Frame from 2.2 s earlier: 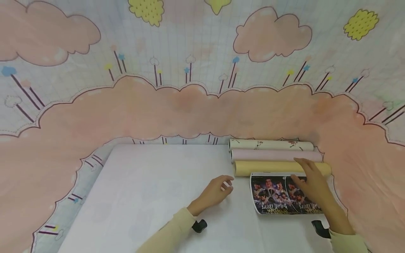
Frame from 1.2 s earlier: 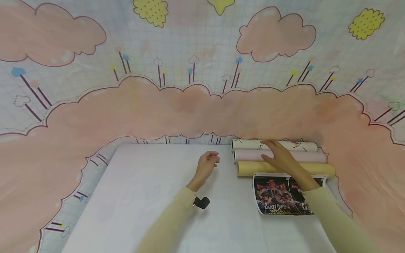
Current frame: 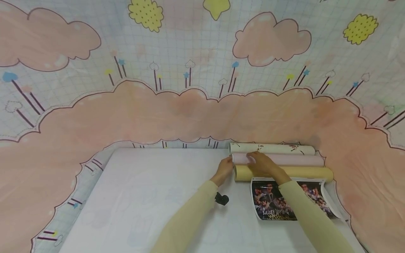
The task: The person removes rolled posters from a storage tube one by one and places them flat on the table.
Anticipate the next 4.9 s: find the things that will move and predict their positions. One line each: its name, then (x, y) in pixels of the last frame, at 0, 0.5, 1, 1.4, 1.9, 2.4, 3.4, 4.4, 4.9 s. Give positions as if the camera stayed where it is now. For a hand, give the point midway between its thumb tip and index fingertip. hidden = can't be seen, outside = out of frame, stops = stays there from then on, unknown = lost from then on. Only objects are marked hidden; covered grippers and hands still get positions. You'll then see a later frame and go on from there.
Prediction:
pink storage tube: (278, 160) (278, 160) (280, 158) (283, 157) (286, 157) (287, 154) (283, 169) (251, 188) (242, 192)
left hand: (230, 159) (231, 160) (233, 155) (240, 149) (241, 148) (236, 150) (220, 168) (189, 184) (184, 186)
right hand: (244, 159) (242, 158) (246, 155) (261, 154) (265, 154) (264, 153) (254, 166) (224, 185) (217, 189)

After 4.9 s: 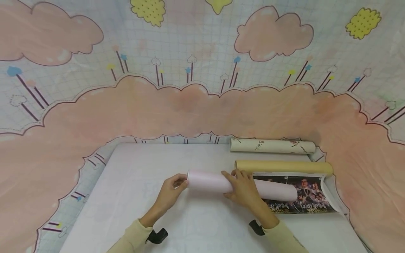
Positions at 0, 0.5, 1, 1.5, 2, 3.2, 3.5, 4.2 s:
pink storage tube: (242, 186) (241, 188) (240, 189) (239, 189) (238, 189) (243, 188) (246, 188) (253, 190)
poster with two trophy celebration photos: hidden hidden hidden (180, 184) (179, 186) (173, 179) stops
left hand: (185, 180) (182, 182) (181, 183) (174, 183) (178, 183) (162, 175) (158, 174) (151, 172)
right hand: (218, 183) (216, 185) (215, 187) (214, 188) (213, 188) (217, 185) (220, 185) (226, 187)

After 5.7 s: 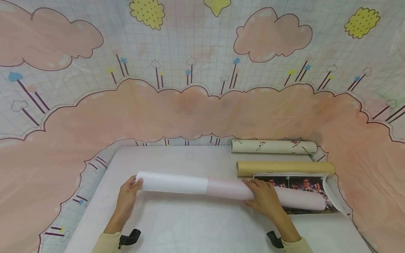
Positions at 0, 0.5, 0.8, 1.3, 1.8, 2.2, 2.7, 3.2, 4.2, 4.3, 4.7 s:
pink storage tube: (268, 194) (270, 194) (272, 194) (279, 195) (286, 189) (292, 172) (291, 156) (281, 144) (276, 146) (276, 146) (277, 149)
poster with two trophy celebration photos: (173, 183) (172, 184) (173, 183) (171, 178) (173, 177) (174, 176) (178, 176) (182, 179) stops
left hand: (138, 176) (135, 177) (133, 177) (128, 177) (130, 175) (132, 175) (137, 173) (138, 176) stops
right hand: (239, 191) (241, 191) (244, 191) (250, 189) (256, 185) (263, 173) (264, 156) (258, 147) (253, 146) stops

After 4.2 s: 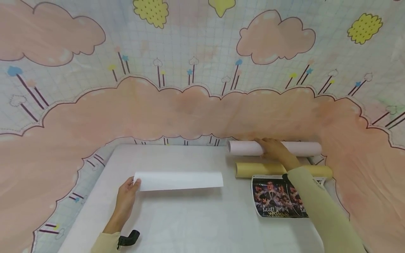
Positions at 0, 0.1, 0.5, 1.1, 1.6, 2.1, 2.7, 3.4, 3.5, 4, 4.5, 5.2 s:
pink storage tube: (275, 148) (276, 149) (277, 151) (278, 154) stops
poster with two trophy celebration photos: (178, 181) (178, 181) (180, 179) (180, 180) (180, 181) (185, 179) (195, 180) (197, 179) (197, 179) (197, 177) (201, 190) (202, 189)
left hand: (135, 177) (135, 177) (136, 175) (137, 177) (137, 177) (142, 174) (154, 172) (162, 169) (162, 170) (158, 168) (162, 170) (158, 169)
right hand: (253, 148) (253, 148) (253, 150) (256, 154) (255, 153) (242, 156) (226, 171) (209, 186) (209, 186) (209, 182) (220, 178) (224, 179)

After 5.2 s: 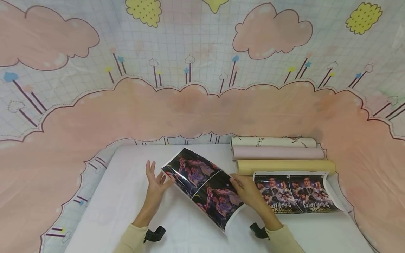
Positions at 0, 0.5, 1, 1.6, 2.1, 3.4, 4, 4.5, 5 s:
poster with two trophy celebration photos: (203, 188) (202, 180) (205, 176) (206, 176) (204, 175) (206, 179) (208, 180) (213, 180) (212, 181)
left hand: (158, 169) (173, 178) (177, 180) (176, 174) (174, 170) (176, 172) (178, 172) (181, 174) (181, 177)
right hand: (224, 177) (224, 175) (229, 173) (228, 175) (225, 173) (227, 174) (230, 173) (235, 173) (234, 172)

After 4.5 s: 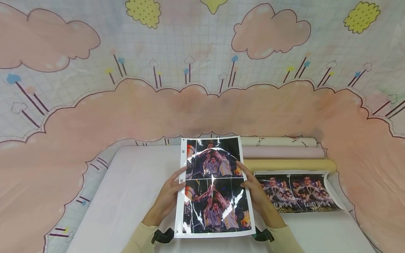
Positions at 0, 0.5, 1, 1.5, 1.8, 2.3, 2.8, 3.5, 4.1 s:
poster with two trophy celebration photos: (213, 179) (212, 181) (210, 185) (204, 182) (197, 181) (186, 181) (178, 180) (162, 182) (154, 180)
left hand: (182, 174) (182, 177) (181, 180) (173, 176) (167, 177) (156, 177) (149, 178) (135, 179) (126, 179)
right hand: (235, 173) (234, 172) (231, 174) (229, 173) (222, 175) (210, 174) (202, 174) (186, 176) (177, 174)

